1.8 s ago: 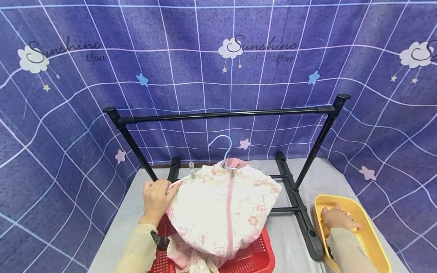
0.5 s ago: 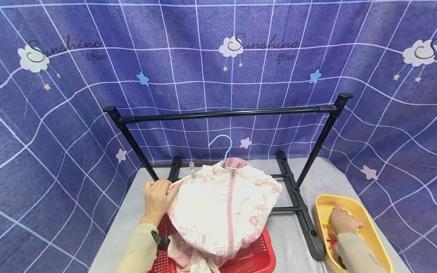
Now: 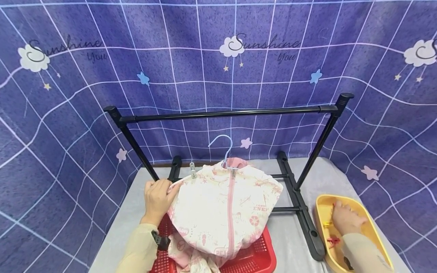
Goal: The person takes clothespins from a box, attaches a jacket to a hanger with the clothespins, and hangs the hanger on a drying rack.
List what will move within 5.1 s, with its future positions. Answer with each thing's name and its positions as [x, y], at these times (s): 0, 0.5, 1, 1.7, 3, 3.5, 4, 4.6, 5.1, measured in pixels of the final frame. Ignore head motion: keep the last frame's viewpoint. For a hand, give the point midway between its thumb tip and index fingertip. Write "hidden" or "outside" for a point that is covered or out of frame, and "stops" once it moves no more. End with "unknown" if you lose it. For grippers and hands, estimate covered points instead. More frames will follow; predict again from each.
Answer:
bright pink clothespin: [334, 206] [333, 201] [333, 200] [327, 193] [311, 187] [307, 184] [299, 184] [294, 183] [289, 182]
right hand: [334, 207] [334, 206] [335, 204] [326, 197] [310, 189] [306, 186] [298, 184] [292, 185] [287, 184]

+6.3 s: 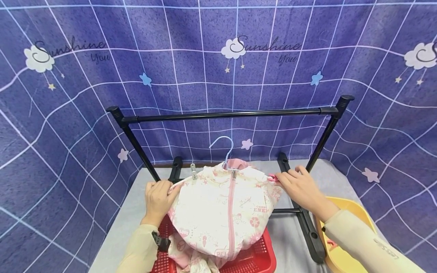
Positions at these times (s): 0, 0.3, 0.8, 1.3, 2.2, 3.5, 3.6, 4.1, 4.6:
bright pink clothespin: [273, 179] [269, 179] [266, 177] [263, 177] [261, 178] [258, 179] stops
right hand: [272, 180] [269, 180] [266, 178] [262, 179] [262, 179] [259, 178] [259, 179] [255, 181] [255, 182]

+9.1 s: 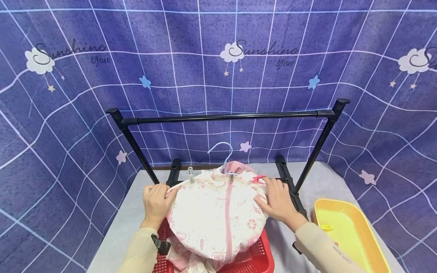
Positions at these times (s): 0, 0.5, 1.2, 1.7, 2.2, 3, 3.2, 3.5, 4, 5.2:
white and pink zip jacket: [218, 216] [217, 216] [217, 216] [215, 216] [215, 216] [215, 215] [216, 213] [216, 211] [216, 210] [215, 204]
light blue hanger: [225, 165] [222, 165] [218, 164] [215, 166] [214, 165] [213, 164] [214, 162] [217, 159] [218, 157] [219, 150]
bright pink clothespin: [258, 178] [257, 179] [255, 177] [254, 177] [253, 176] [253, 174] [255, 173] [256, 170] [257, 169] [256, 164]
pale grey clothespin: [191, 174] [189, 174] [185, 175] [183, 177] [181, 178] [182, 175] [183, 172] [185, 168] [186, 166] [188, 158]
left hand: [168, 190] [167, 191] [165, 192] [163, 194] [163, 194] [161, 191] [162, 188] [163, 184] [163, 188] [180, 210]
right hand: [254, 187] [254, 187] [254, 185] [254, 183] [255, 181] [256, 180] [257, 178] [259, 176] [259, 176] [258, 172]

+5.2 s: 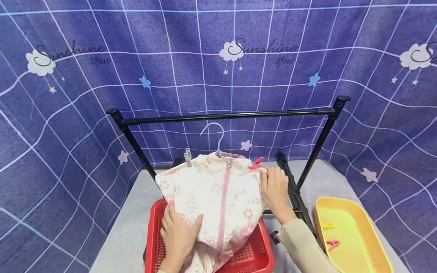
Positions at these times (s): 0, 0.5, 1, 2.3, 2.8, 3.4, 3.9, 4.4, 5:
white and pink zip jacket: [215, 203] [215, 200] [215, 199] [217, 196] stops
left hand: [181, 209] [195, 216] [209, 221] [222, 226] [224, 225] [221, 220] [216, 222] [213, 222] [212, 221]

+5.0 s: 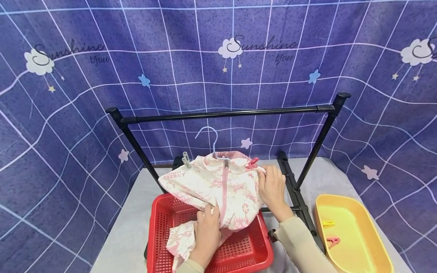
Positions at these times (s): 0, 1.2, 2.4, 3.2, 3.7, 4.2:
white and pink zip jacket: [216, 193] [219, 188] [218, 185] [218, 182] [220, 180] [222, 176]
light blue hanger: [214, 150] [220, 146] [219, 147] [222, 144] [226, 142] [231, 138]
bright pink clothespin: [252, 163] [259, 162] [260, 165] [265, 163] [269, 162] [275, 160]
pale grey clothespin: [186, 159] [189, 153] [186, 153] [188, 148] [190, 144] [192, 140]
left hand: [212, 219] [212, 212] [210, 204] [216, 202] [218, 197] [219, 193]
right hand: [256, 169] [261, 168] [262, 170] [266, 169] [269, 167] [275, 166]

